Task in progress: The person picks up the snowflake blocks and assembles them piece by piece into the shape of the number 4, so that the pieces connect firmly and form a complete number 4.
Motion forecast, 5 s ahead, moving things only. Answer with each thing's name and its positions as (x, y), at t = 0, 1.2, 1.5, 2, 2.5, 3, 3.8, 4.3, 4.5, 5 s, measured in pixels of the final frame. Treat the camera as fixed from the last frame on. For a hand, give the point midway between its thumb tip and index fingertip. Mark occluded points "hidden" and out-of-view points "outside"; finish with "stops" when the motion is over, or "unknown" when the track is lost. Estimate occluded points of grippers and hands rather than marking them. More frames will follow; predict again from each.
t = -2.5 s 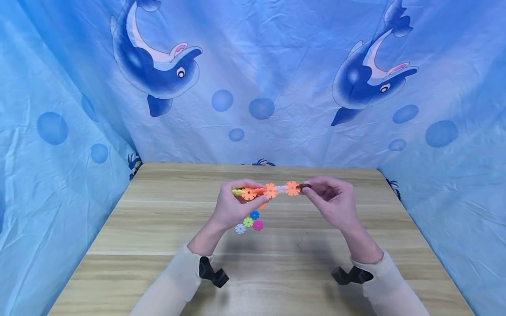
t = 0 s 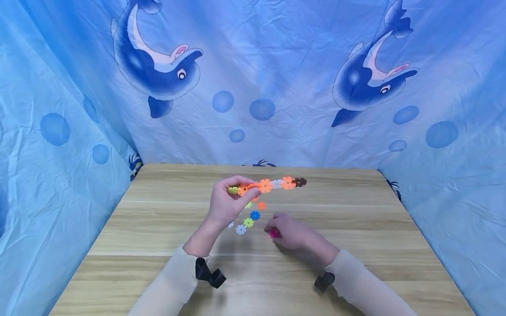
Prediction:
multicolored snowflake block chain: (266, 185) (266, 187) (265, 186) (263, 185) (259, 175) (266, 171) (275, 175) (289, 172) (290, 173) (294, 176)
pink snowflake block: (274, 233) (314, 186) (316, 183) (312, 185) (294, 191) (278, 197) (267, 194) (274, 192) (276, 194) (276, 199)
left hand: (253, 189) (253, 191) (253, 190) (251, 188) (240, 179) (252, 181) (259, 184) (263, 192) stops
right hand: (264, 238) (310, 187) (314, 185) (311, 186) (290, 193) (273, 199) (265, 198) (272, 196) (273, 197) (276, 200)

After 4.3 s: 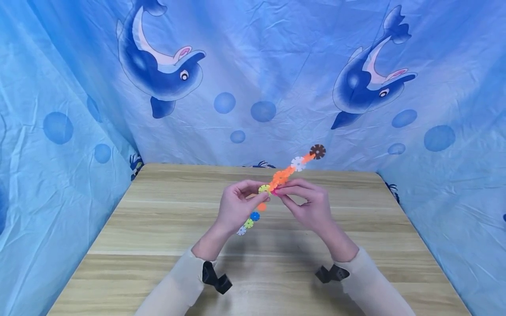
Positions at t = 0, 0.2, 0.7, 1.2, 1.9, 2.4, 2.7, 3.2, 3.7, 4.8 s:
multicolored snowflake block chain: (289, 172) (290, 173) (294, 176) (284, 167) (278, 167) (278, 170) (282, 173) (288, 175) (289, 178) (281, 167)
pink snowflake block: (276, 190) (278, 192) (277, 196) (271, 186) (268, 186) (267, 187) (270, 189) (274, 191) (274, 194) (267, 184)
orange snowflake block: (262, 207) (262, 207) (262, 207) (262, 207) (276, 217) (284, 208) (292, 187) (287, 188) (288, 190) (281, 183)
left hand: (264, 192) (265, 193) (266, 194) (255, 187) (253, 186) (252, 188) (254, 189) (260, 190) (261, 192) (252, 183)
right hand: (273, 196) (274, 197) (277, 199) (262, 204) (269, 222) (276, 213) (287, 188) (284, 192) (281, 195) (247, 220)

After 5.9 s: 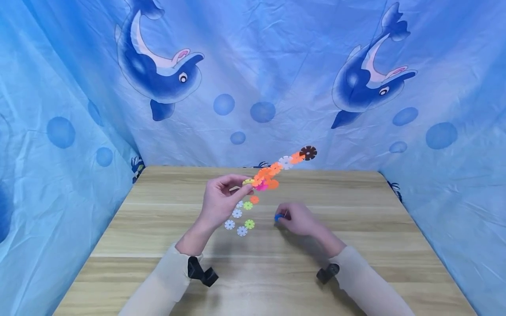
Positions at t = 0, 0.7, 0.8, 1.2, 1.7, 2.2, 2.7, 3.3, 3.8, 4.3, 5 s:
multicolored snowflake block chain: (276, 169) (277, 170) (277, 170) (280, 172) (279, 173) (282, 174) (276, 176) (267, 175) stops
blue snowflake block: (279, 217) (289, 187) (287, 187) (285, 188) (285, 190) (284, 189) (279, 192) (274, 190) stops
lime green snowflake block: (249, 224) (249, 224) (249, 224) (249, 224) (249, 224) (249, 224) (249, 224) (249, 224) (249, 224) (262, 229) (272, 231)
left hand: (247, 185) (248, 186) (248, 186) (251, 187) (252, 189) (252, 189) (259, 188) (258, 187) stops
right hand: (273, 222) (290, 192) (287, 191) (286, 192) (285, 195) (284, 195) (278, 197) (276, 190) (248, 228) (255, 234) (266, 236)

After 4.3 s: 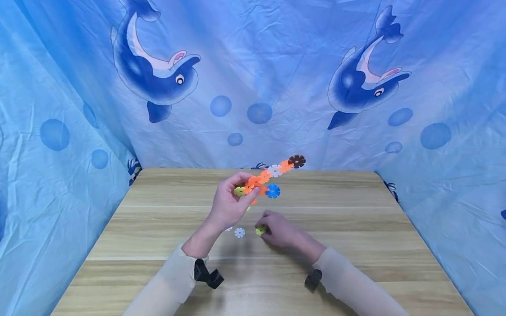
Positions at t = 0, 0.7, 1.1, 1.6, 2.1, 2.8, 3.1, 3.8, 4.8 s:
lime green snowflake block: (260, 230) (270, 231) (274, 231) (280, 236) (283, 238) (283, 245) (287, 245) hidden (284, 189)
right hand: (254, 234) (265, 237) (267, 236) (272, 240) (276, 244) (277, 242) (281, 251) (277, 243) (281, 192)

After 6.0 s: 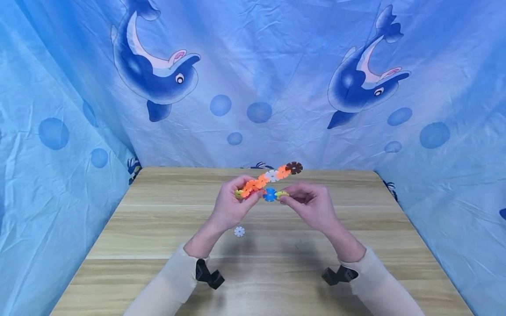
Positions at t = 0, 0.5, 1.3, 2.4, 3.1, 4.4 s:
multicolored snowflake block chain: (263, 181) (262, 182) (253, 175) (255, 176) (250, 175) (255, 180)
blue snowflake block: (270, 195) (270, 195) (262, 187) (264, 189) (260, 188) (264, 192)
lime green snowflake block: (281, 194) (280, 195) (273, 186) (275, 188) (271, 187) (274, 192)
white snowflake block: (239, 231) (239, 231) (239, 231) (253, 238) (282, 185) (283, 193)
left hand: (258, 191) (259, 193) (250, 185) (251, 186) (247, 185) (252, 190)
right hand: (277, 199) (276, 200) (257, 208) (245, 241) (280, 190) (283, 197)

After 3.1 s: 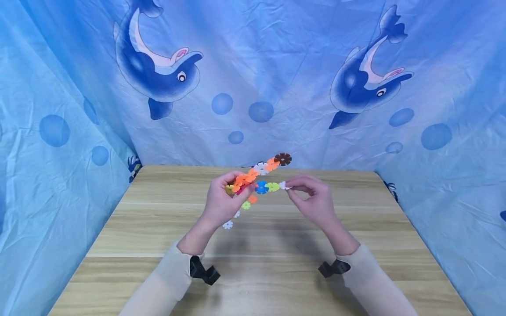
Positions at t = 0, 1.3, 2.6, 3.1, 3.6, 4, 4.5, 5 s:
white snowflake block: (228, 225) (228, 225) (228, 225) (228, 225) (241, 237) (252, 238) (295, 182) (300, 183)
right hand: (282, 190) (285, 197) (259, 202) (229, 241) (234, 242) (245, 241) (286, 184) (295, 181)

